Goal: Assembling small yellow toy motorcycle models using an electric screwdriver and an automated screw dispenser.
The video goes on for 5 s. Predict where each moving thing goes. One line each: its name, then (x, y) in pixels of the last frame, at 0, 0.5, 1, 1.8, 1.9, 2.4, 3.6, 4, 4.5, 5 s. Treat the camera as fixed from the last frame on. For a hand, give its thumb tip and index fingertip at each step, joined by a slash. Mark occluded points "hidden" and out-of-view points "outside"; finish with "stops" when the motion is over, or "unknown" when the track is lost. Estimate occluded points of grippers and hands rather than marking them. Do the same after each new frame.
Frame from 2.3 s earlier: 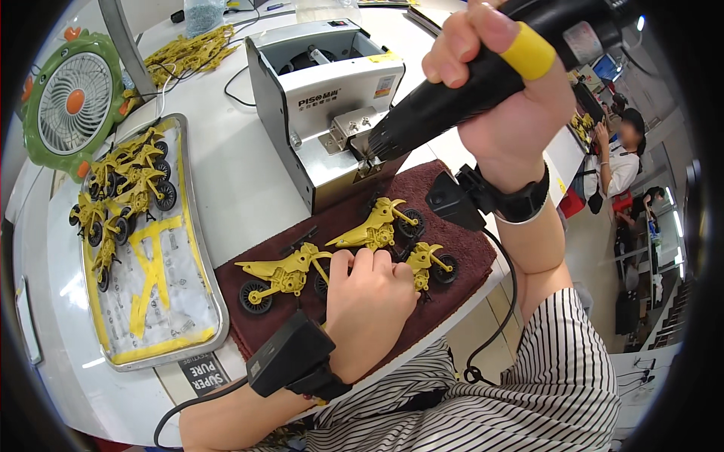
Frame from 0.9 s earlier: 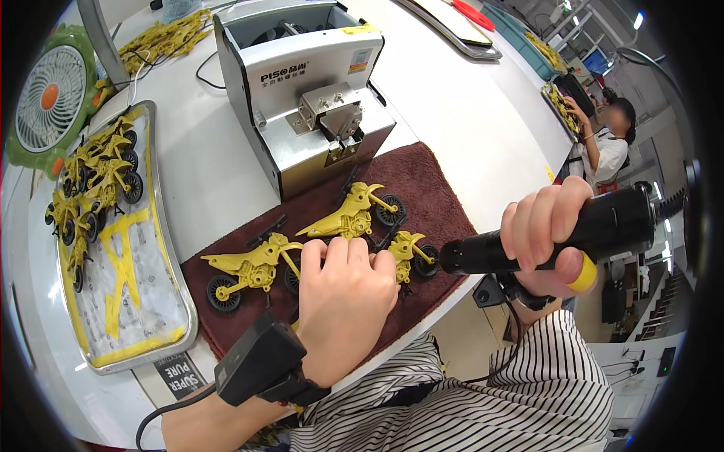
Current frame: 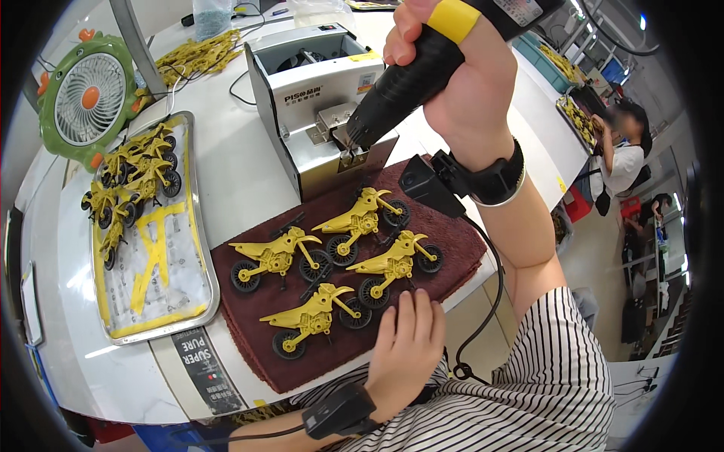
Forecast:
black electric screwdriver: (441, 54) (484, 241) (473, 295) (490, 84) (459, 60) (443, 92) (519, 137) (438, 59) (408, 344) (382, 348)
left hand: (432, 341)/(430, 306) (434, 287)/(434, 253) (438, 275)/(438, 246) (437, 295)/(443, 254) (433, 294)/(440, 254) (428, 294)/(435, 254) (433, 301)/(437, 257) (355, 349)/(319, 297) (320, 343)/(305, 306) (318, 340)/(304, 307)
right hand: (417, 1)/(414, 4) (555, 277)/(535, 221) (471, 366)/(475, 306) (577, 42)/(553, 36) (498, 7)/(479, 11) (469, 35)/(450, 39) (667, 101)/(643, 78) (433, 2)/(427, 5) (432, 439)/(432, 384) (411, 441)/(405, 382)

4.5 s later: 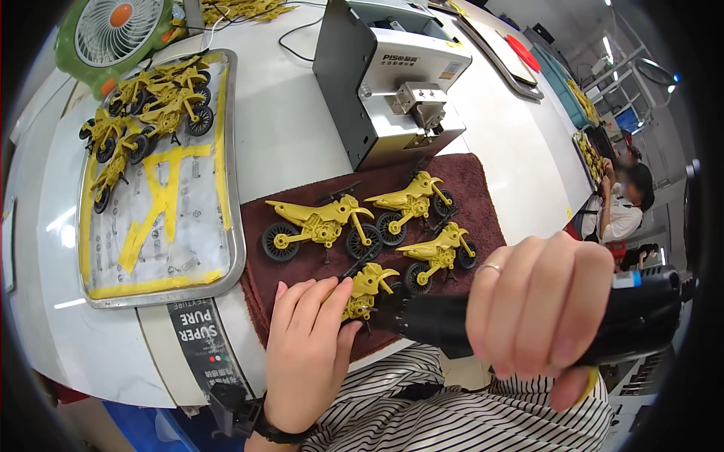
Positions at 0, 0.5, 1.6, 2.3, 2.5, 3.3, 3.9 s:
black electric screwdriver: (537, 320) (516, 325) (587, 47) (599, 216) (578, 233) (573, 259) (571, 287)
left hand: (351, 328)/(346, 285) (349, 325)/(346, 286) (351, 326)/(349, 308) (345, 328)/(341, 316) (340, 324)/(336, 315) (322, 322)/(323, 316) (445, 326)/(445, 309)
right hand: (554, 405)/(571, 348) (542, 410)/(551, 350) (619, 29)/(601, 9) (657, 240)/(652, 202) (635, 254)/(630, 219) (613, 263)/(607, 245) (624, 278)/(619, 257)

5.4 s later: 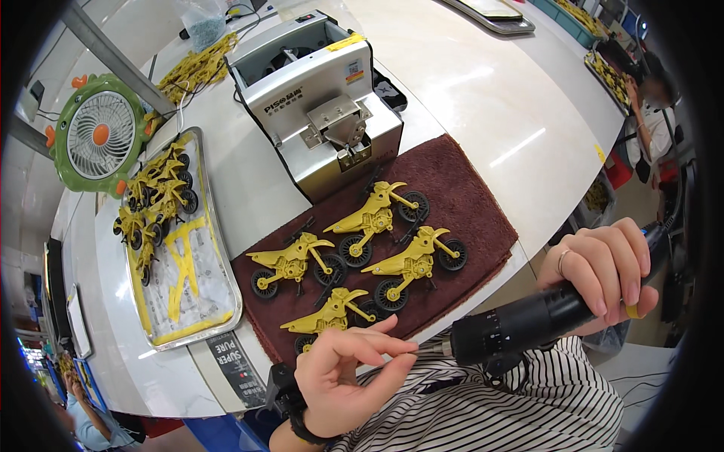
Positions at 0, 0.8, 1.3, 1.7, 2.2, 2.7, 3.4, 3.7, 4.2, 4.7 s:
black electric screwdriver: (566, 305) (549, 312) (403, 379) (354, 384) (395, 336) (499, 227) (478, 314) (484, 306) (498, 308) (498, 308)
left hand: (406, 356)/(377, 354) (384, 374)/(339, 343) (341, 341)/(324, 308) (343, 339)/(329, 308) (343, 338)/(329, 307) (341, 343)/(324, 313) (356, 367)/(354, 355) (359, 369)/(352, 355) (366, 369)/(358, 355) (367, 371)/(357, 356)
right hand: (650, 294)/(642, 268) (637, 314)/(630, 280) outside/(447, 407) outside/(392, 414) outside/(491, 372) unknown

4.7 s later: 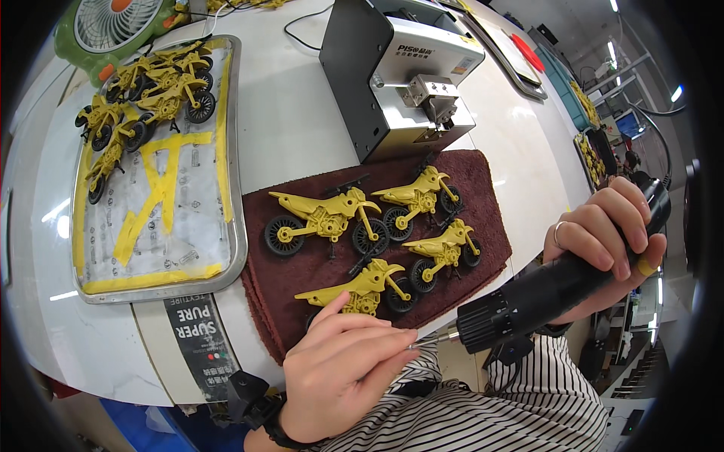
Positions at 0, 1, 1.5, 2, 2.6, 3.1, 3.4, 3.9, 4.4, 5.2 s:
black electric screwdriver: (569, 276) (560, 306) (523, 328) (502, 343) (582, 86) (549, 64) (577, 211) (550, 271) (597, 234) (585, 170)
left hand: (414, 353)/(410, 335) (396, 346)/(386, 306) (357, 322)/(350, 285) (361, 321)/(353, 285) (351, 319)/(348, 286) (351, 319)/(348, 285) (353, 320)/(350, 287) (357, 317)/(353, 286) (363, 323)/(364, 290) (355, 319)/(357, 285)
right hand: (658, 245)/(644, 218) (644, 329)/(644, 281) (564, 409)/(593, 332) (519, 424)/(541, 371) (631, 54)/(615, 46) (565, 15)/(560, 16) (643, 240)/(626, 185) (524, 370)/(550, 268) unknown

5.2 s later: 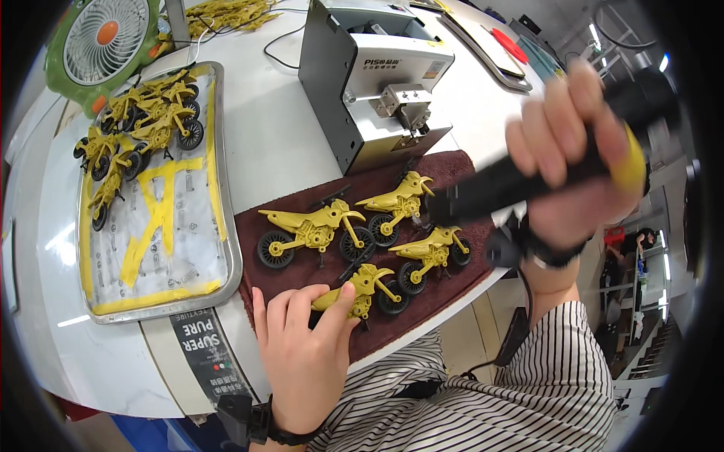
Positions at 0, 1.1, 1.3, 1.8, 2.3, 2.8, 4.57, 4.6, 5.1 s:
black electric screwdriver: (549, 158) (576, 52) (558, 70) (537, 80) (548, 286) (535, 320) (462, 349) (460, 353) (443, 374)
left hand: (349, 325)/(347, 292) (353, 326)/(348, 293) (351, 324)/(345, 292) (349, 325)/(346, 293) (352, 326)/(349, 292) (351, 323)/(352, 291) (394, 311)/(392, 274) (394, 312)/(393, 275) (403, 311)/(402, 276)
right hand: (612, 126)/(591, 114) (631, 31)/(622, 25) (599, 44)/(586, 35) (561, 35)/(544, 34) (563, 358)/(576, 296) (517, 392)/(535, 352) (491, 444)/(499, 392) (477, 445)/(482, 394) (413, 449)/(422, 405)

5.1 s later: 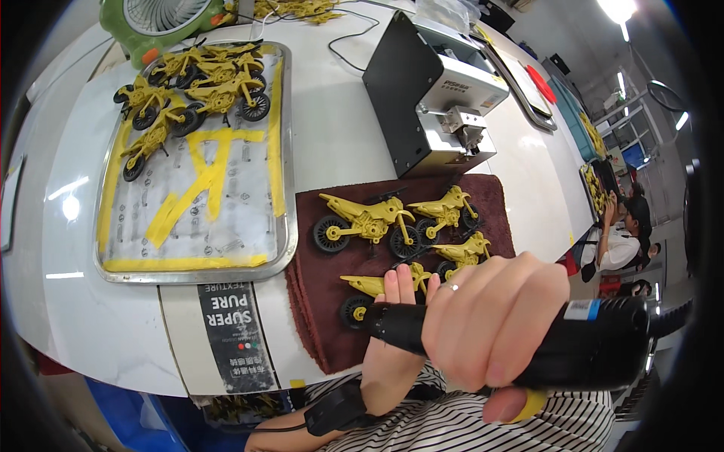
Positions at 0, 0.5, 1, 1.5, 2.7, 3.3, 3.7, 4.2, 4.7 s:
black electric screwdriver: (509, 337) (595, 153) (578, 135) (534, 223) (583, 116) (571, 148) (540, 150) (522, 166) (584, 114)
left hand: (426, 313)/(431, 279) (399, 329)/(420, 279) (401, 329)/(426, 281) (415, 318)/(421, 284) (419, 366)/(414, 297) (349, 249)/(360, 199) (357, 245)/(359, 216) (363, 245)/(363, 216) (359, 244)/(351, 214)
right hand: (476, 413)/(494, 363) (644, 145)/(638, 136) (600, 105)/(590, 96) (553, 268)/(537, 198) (611, 86)/(600, 75) (581, 114)/(565, 115) (487, 159)/(495, 142) (443, 183)/(464, 153) (609, 87)/(600, 79)

